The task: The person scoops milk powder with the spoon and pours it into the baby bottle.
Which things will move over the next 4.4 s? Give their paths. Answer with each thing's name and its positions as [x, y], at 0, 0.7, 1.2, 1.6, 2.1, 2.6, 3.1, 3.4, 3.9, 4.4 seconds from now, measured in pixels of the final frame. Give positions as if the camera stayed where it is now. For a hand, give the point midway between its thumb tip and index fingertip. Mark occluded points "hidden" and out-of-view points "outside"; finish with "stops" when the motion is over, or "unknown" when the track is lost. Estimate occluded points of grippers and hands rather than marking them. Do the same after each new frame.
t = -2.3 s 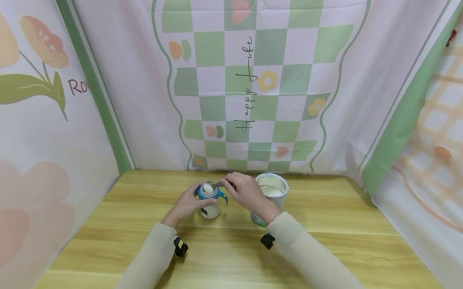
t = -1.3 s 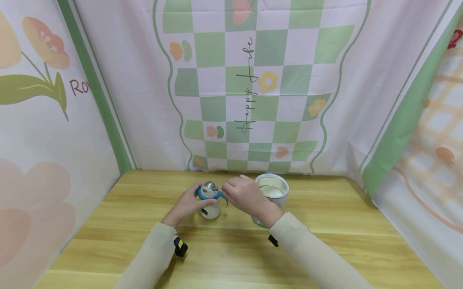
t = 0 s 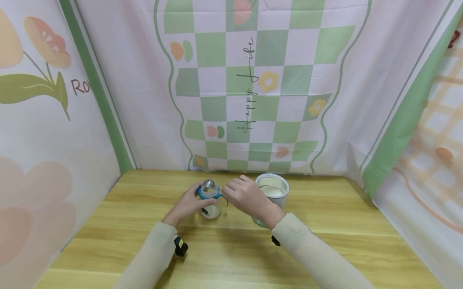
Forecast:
metal measuring spoon: [216, 188] [215, 186] [219, 182] [220, 180] [225, 178] [235, 175] [249, 173] [257, 172] [269, 173] [279, 176]
left hand: [223, 191] [223, 190] [223, 190] [223, 190] [222, 191] [222, 191] [226, 186] [230, 184] [238, 182] [254, 183]
right hand: [232, 193] [233, 189] [236, 182] [239, 180] [245, 178] [256, 175] [272, 172] [279, 170] [292, 173] [301, 175]

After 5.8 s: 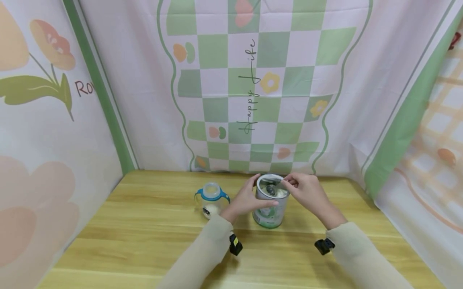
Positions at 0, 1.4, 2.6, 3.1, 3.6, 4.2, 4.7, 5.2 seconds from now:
right hand: [293, 182] [281, 188] [285, 187] [294, 183] [300, 181] [301, 182] [304, 180] [305, 180]

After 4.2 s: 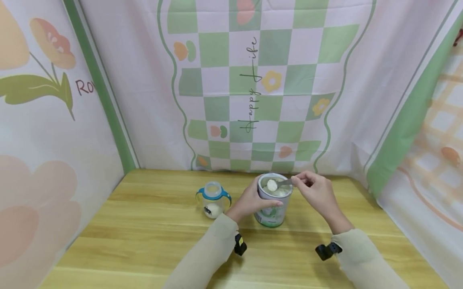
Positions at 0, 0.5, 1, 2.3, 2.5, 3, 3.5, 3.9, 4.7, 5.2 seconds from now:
metal measuring spoon: [281, 184] [283, 182] [283, 182] [267, 174] [262, 174] [248, 173] [234, 174] [227, 176] [222, 180] [221, 183]
left hand: [285, 187] [284, 187] [281, 185] [261, 175] [256, 173] [242, 170] [230, 176] [225, 182] [225, 190] [226, 191]
right hand: [303, 181] [306, 179] [307, 179] [291, 171] [287, 170] [270, 168] [257, 169] [249, 170] [241, 174] [239, 178]

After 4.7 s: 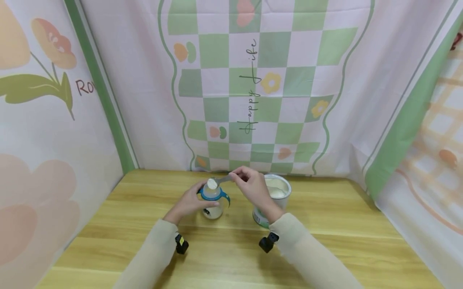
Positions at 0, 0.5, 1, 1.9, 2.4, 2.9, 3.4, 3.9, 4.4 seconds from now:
right hand: [239, 175] [237, 179] [234, 184] [234, 194] [235, 196] [235, 194] [236, 189] [240, 181] [243, 177]

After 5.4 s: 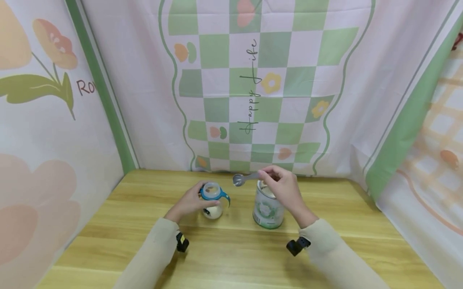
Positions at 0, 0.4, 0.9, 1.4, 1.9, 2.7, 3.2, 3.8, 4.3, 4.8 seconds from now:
metal measuring spoon: [247, 177] [256, 177] [267, 175] [275, 176] [280, 181] [282, 187] [283, 186] [283, 186] [280, 188] [277, 191]
left hand: [225, 192] [227, 188] [233, 183] [243, 183] [256, 186] [270, 189] [276, 187] [281, 188] stops
right hand: [269, 173] [278, 172] [290, 171] [297, 172] [302, 176] [301, 180] [300, 180] [298, 180] [294, 184] [291, 188]

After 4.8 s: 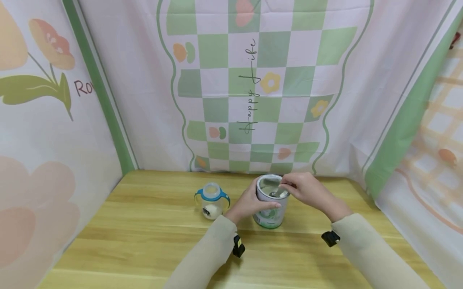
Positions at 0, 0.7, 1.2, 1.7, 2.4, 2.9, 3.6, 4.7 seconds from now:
right hand: [291, 188] [286, 191] [288, 186] [295, 180] [297, 179] [298, 178] [301, 177] [302, 177]

